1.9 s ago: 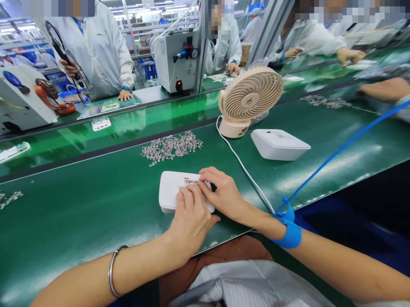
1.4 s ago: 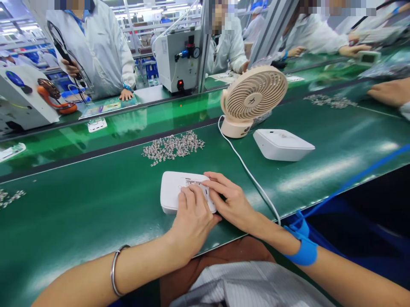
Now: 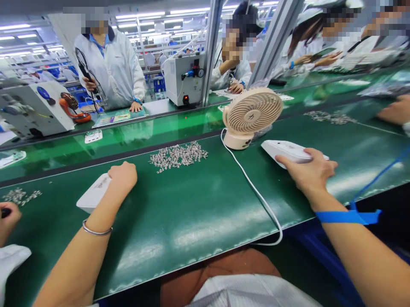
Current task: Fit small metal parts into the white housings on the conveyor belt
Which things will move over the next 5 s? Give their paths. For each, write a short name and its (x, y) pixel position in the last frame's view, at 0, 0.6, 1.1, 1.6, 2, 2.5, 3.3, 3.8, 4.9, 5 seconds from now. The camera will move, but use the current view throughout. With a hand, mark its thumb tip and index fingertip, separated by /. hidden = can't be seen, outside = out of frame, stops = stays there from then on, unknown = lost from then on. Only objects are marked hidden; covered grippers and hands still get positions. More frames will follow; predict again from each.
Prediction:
white plastic housing: (291, 154) (214, 198) (215, 202) (201, 197) (201, 197) (186, 182) (186, 182) (186, 180) (184, 183) (175, 187)
left hand: (132, 175)/(131, 173) (190, 217)/(190, 174) (209, 241)/(214, 227) (210, 214)/(213, 199) (211, 213)/(215, 196) (197, 196)/(197, 182) (197, 196)/(197, 181) (198, 195)/(196, 182) (197, 198)/(202, 181) (190, 197)/(199, 179)
right hand: (275, 157)/(300, 151) (225, 213)/(221, 187) (222, 186)/(209, 178) (206, 157)/(199, 158) (202, 156)/(199, 158) (201, 167)/(196, 170) (196, 172)/(193, 175) (198, 171)/(195, 174) (195, 168)/(194, 170) (196, 161)/(196, 168)

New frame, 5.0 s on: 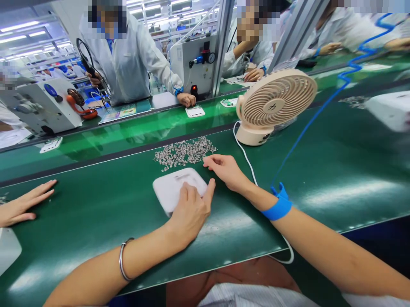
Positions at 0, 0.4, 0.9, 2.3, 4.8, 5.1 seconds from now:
white plastic housing: (179, 189) (95, 189) (85, 182) stops
left hand: (196, 198)/(206, 179) (127, 172)/(129, 172) (207, 199)/(203, 178) (194, 214)/(201, 216) unknown
right hand: (203, 159)/(203, 167) (200, 163)/(200, 169) (197, 174)/(195, 174) (193, 177)/(192, 175) (215, 163)/(210, 164) (233, 155)/(223, 151)

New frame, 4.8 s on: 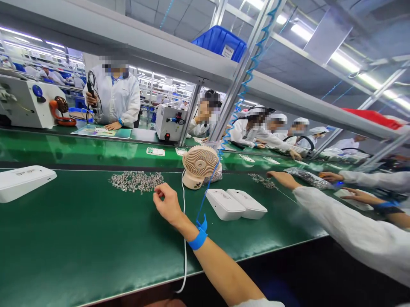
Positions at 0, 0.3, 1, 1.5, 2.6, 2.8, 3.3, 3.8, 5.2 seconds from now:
white plastic housing: (224, 205) (224, 205) (224, 205) (224, 205) (221, 205) (221, 205) (208, 206) (198, 195) (150, 207)
right hand: (157, 194)/(153, 194) (172, 191)/(166, 187) (154, 211)/(149, 201) (155, 209)/(154, 213) (214, 203)/(212, 204) (216, 204)/(215, 206) (210, 219)/(208, 220) (201, 209)/(199, 210) (163, 199)/(164, 201)

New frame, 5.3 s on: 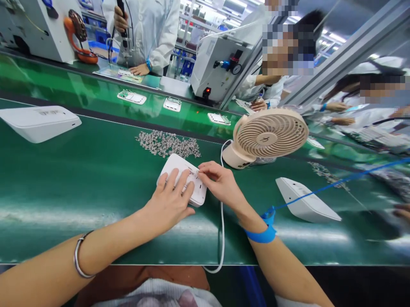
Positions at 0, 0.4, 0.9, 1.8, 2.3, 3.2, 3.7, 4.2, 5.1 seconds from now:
white plastic housing: (183, 180) (181, 181) (181, 180) (173, 178) (172, 179) (171, 183) (88, 169) (95, 167) (95, 167)
white plastic housing: (306, 201) (306, 201) (306, 201) (306, 201) (306, 201) (306, 201) (306, 201) (285, 191) (186, 200)
left hand: (192, 207)/(192, 184) (198, 210)/(194, 182) (200, 207)/(194, 179) (192, 195)/(184, 172) (191, 194)/(181, 173) (182, 194)/(181, 177) (124, 160)/(123, 157) (155, 174)/(148, 165) (154, 162)/(151, 163)
right hand: (201, 173)/(199, 177) (202, 176)/(202, 183) (205, 177)/(202, 180) (198, 180)/(184, 173) (194, 180)/(181, 174) (193, 170)/(188, 167) (209, 165)/(209, 168) (260, 180)/(270, 179) (182, 165)/(180, 162)

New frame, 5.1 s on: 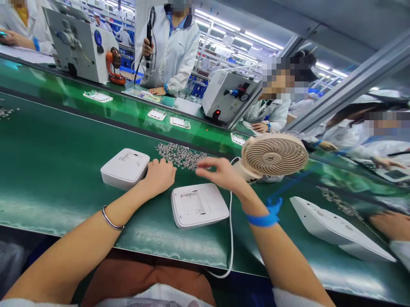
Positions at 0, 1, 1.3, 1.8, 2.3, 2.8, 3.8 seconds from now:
white plastic housing: (199, 206) (196, 202) (191, 187) (193, 188) (192, 194) (189, 188) (188, 182)
left hand: (173, 168)/(168, 170) (191, 194)/(198, 170) (187, 182)/(175, 167) (199, 209)/(190, 177) (199, 217)/(190, 185) (196, 207)/(195, 187) (197, 198)/(198, 186)
right hand: (197, 173)/(195, 170) (216, 159)/(213, 158) (217, 175)/(215, 175) (208, 180)/(206, 185) (207, 174)/(203, 172) (209, 172)/(208, 174) (208, 164)/(203, 165)

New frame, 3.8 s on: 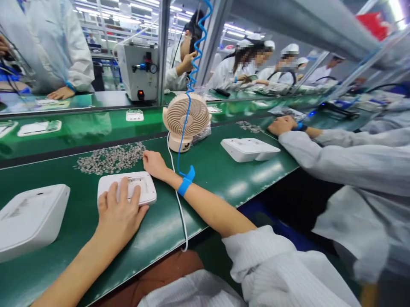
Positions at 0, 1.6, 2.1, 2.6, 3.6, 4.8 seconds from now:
white plastic housing: (127, 190) hidden (92, 205) (116, 205) (129, 192) outside

